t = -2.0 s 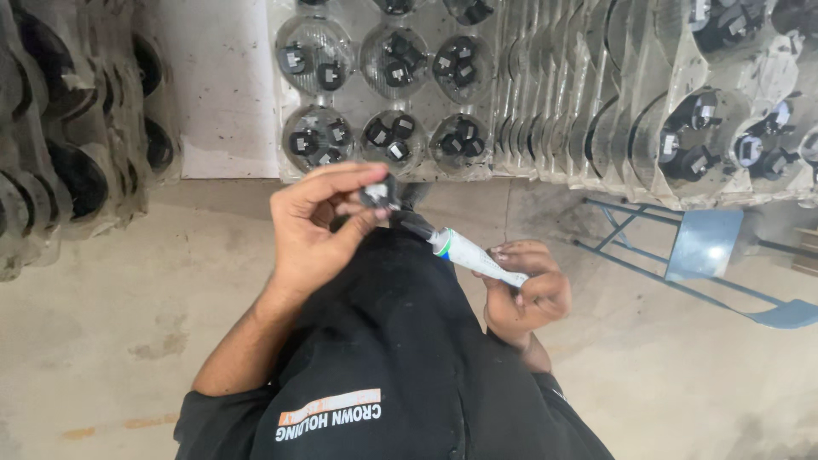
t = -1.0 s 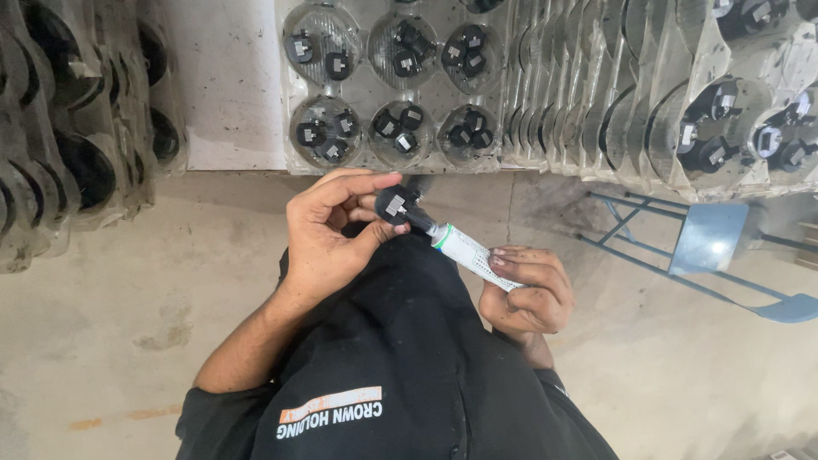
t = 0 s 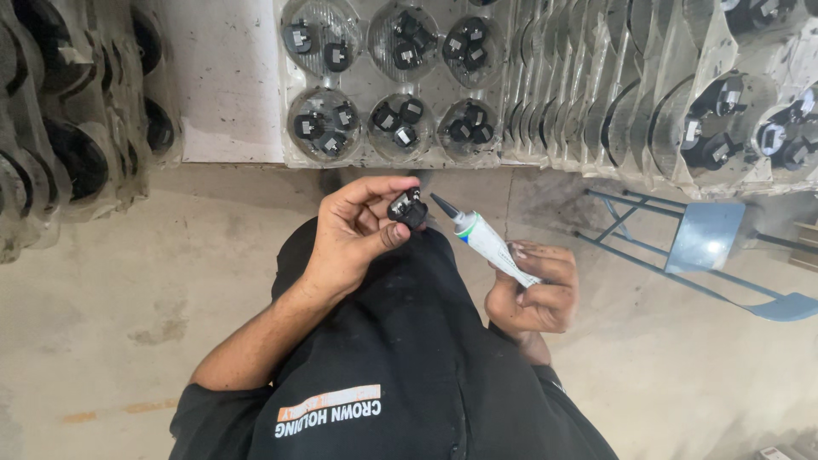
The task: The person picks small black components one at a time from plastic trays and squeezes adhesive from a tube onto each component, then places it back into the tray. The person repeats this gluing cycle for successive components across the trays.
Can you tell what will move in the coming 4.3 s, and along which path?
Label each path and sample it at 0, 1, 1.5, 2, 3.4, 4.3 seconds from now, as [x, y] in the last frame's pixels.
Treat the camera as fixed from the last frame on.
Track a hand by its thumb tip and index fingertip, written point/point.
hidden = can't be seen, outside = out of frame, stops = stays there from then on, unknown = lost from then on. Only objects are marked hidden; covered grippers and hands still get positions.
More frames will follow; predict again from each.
white adhesive tube: [486, 241] [472, 241] [494, 240] [495, 227] [489, 259] [474, 252]
small black component: [408, 208] [398, 206] [306, 16] hidden [336, 19] [336, 19]
small black component: [408, 26] [408, 26] [408, 26] [408, 26] [417, 187] [414, 196]
left hand: [408, 231]/[412, 185] [381, 213]/[411, 191] [317, 24]/[294, 6] [338, 26]/[304, 17] [420, 205]/[409, 154] [399, 212]/[416, 169]

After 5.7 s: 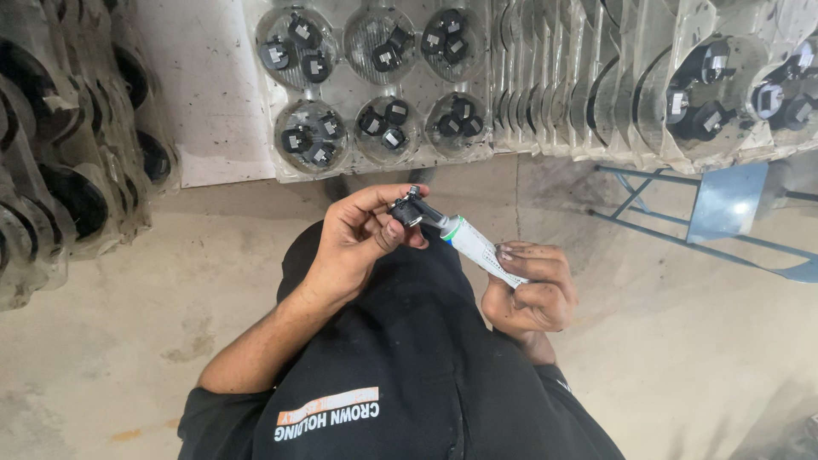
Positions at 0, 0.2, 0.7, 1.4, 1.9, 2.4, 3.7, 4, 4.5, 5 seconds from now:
white adhesive tube: [473, 244] [471, 245] [499, 234] [506, 219] [504, 220] [494, 238] [469, 246] [469, 246] [479, 243] [478, 243]
small black component: [408, 211] [404, 212] [347, 46] hidden hidden [370, 28] stops
small black component: [386, 56] [386, 56] [386, 56] hidden hidden [397, 184] [398, 191] [400, 191] [418, 209] [413, 208]
left hand: [401, 225]/[416, 191] [395, 222]/[416, 195] [344, 58]/[339, 19] [360, 50]/[358, 7] [385, 74]/[365, 45] [412, 204]/[396, 149] [393, 212]/[397, 164] [403, 210]/[401, 162] [413, 227]/[421, 185] [405, 221]/[418, 188]
right hand: [504, 256]/[522, 288] [504, 256]/[521, 290] [513, 245]/[540, 282] [515, 234]/[544, 269] [511, 235]/[541, 271] [494, 243]/[537, 268] [499, 248]/[516, 286] stops

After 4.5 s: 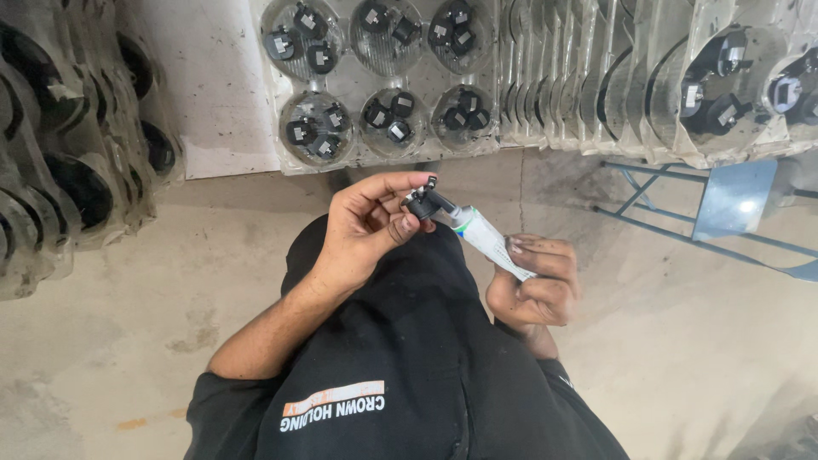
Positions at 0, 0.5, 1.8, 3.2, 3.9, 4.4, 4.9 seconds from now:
white adhesive tube: [483, 236] [482, 237] [535, 220] [545, 202] [515, 198] [500, 191] [518, 187]
small black component: [422, 202] [417, 201] [367, 59] [381, 54] stops
small black component: [405, 31] [405, 31] [405, 31] [491, 158] [456, 151] [428, 132] [449, 151]
left hand: [417, 221]/[426, 178] [409, 214]/[422, 181] [387, 69]/[354, 52] [486, 174]/[473, 137] [443, 173]/[443, 124] [426, 161]/[414, 105] [443, 179]/[438, 128]
right hand: [505, 240]/[524, 282] [507, 245]/[525, 280] [545, 237]/[576, 273] [554, 210]/[604, 229] [537, 200]/[575, 233] [528, 194]/[558, 231] [537, 190]/[574, 224]

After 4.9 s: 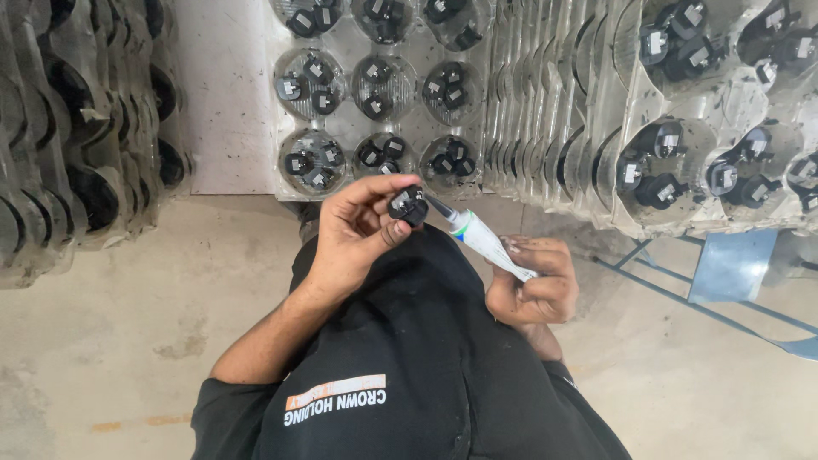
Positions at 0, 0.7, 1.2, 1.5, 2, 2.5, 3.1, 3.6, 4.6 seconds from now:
white adhesive tube: [482, 239] [485, 250] [548, 242] [536, 241] [529, 234] [528, 226] [495, 258] [493, 266] [488, 261]
small black component: [408, 206] [424, 221] [379, 116] [398, 98] [405, 90] stops
small black component: [369, 155] [369, 155] [369, 155] [369, 155] [372, 155] [374, 155] [415, 226] [422, 225] [424, 218]
left hand: [410, 226]/[411, 180] [413, 235]/[429, 202] [387, 133]/[369, 99] [391, 114]/[384, 86] [385, 126]/[394, 107] [366, 171]/[375, 146] [421, 239]/[404, 201] [417, 237]/[416, 199] [422, 234]/[420, 194]
right hand: [499, 243]/[529, 279] [513, 263]/[532, 296] [552, 250]/[580, 292] [539, 252]/[569, 287] [534, 245]/[564, 284] [531, 239]/[563, 273] [499, 262]/[545, 288] [504, 265]/[543, 297] [512, 261]/[538, 298]

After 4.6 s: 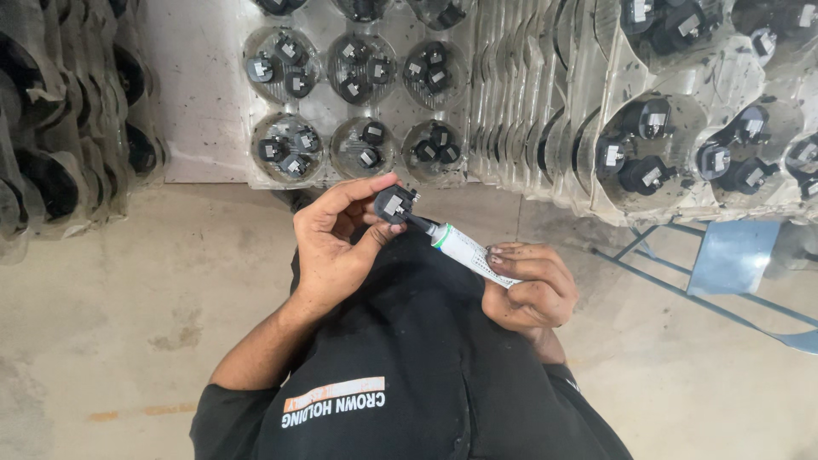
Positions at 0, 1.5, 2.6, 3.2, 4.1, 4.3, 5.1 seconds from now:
white adhesive tube: [465, 250] [471, 242] [481, 222] [475, 223] [481, 249] [478, 249] [475, 252]
small black component: [394, 204] [408, 213] [347, 143] stops
small black component: [369, 157] [369, 157] [369, 157] [362, 159] [393, 213] [393, 213] [401, 207]
left hand: [396, 222]/[391, 179] [397, 226]/[414, 193] [352, 160]/[341, 139] [373, 155]/[354, 157] [398, 221]/[393, 183] [393, 223]/[393, 184] [398, 225]/[401, 178]
right hand: [491, 251]/[517, 290] [495, 250]/[521, 286] [492, 230]/[527, 268] [484, 234]/[521, 268] [493, 252]/[533, 286] [495, 249]/[530, 284] [501, 255]/[525, 290]

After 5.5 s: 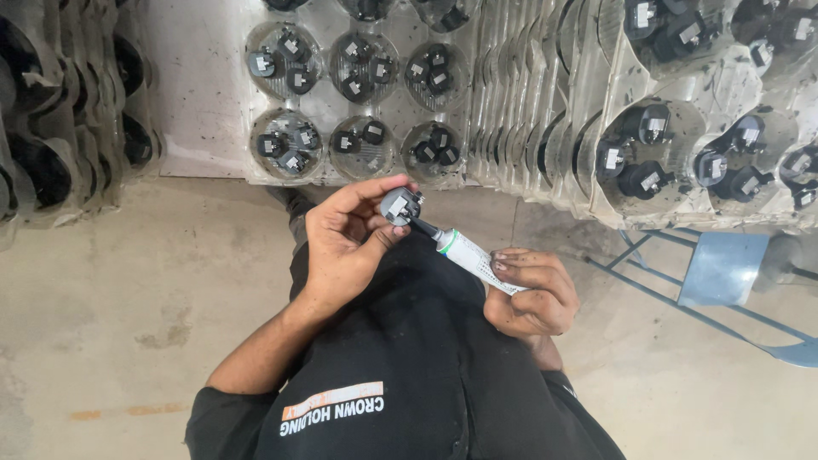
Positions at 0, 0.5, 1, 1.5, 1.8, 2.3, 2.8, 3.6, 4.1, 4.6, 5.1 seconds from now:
white adhesive tube: [469, 257] [486, 253] [478, 254] [475, 251] [494, 246] [485, 249] [488, 246] [504, 247] [498, 254] [478, 268] [480, 269]
small black component: [400, 206] [409, 223] [412, 226] [407, 221] [345, 164] [361, 167] hidden hidden [371, 170] stops
small black component: [373, 133] [373, 133] [373, 133] [373, 133] [373, 133] [373, 133] [373, 133] [382, 134] [385, 211] [416, 226] [421, 226]
left hand: [404, 226]/[401, 177] [405, 241]/[411, 198] [405, 241]/[417, 206] [396, 237]/[410, 204] [354, 175]/[338, 148] [373, 176]/[347, 162] [380, 154]/[361, 129] [382, 134]/[374, 112] [393, 216]/[354, 192] [416, 231]/[411, 196] [412, 238]/[417, 197]
right hand: [498, 261]/[519, 295] [505, 255]/[529, 292] [508, 261]/[527, 297] [504, 257]/[525, 295] [504, 253]/[539, 291] [498, 257]/[529, 289] [502, 258]/[532, 289] [512, 263]/[541, 288] [500, 260]/[550, 284] [493, 268]/[532, 302] [503, 269]/[531, 311]

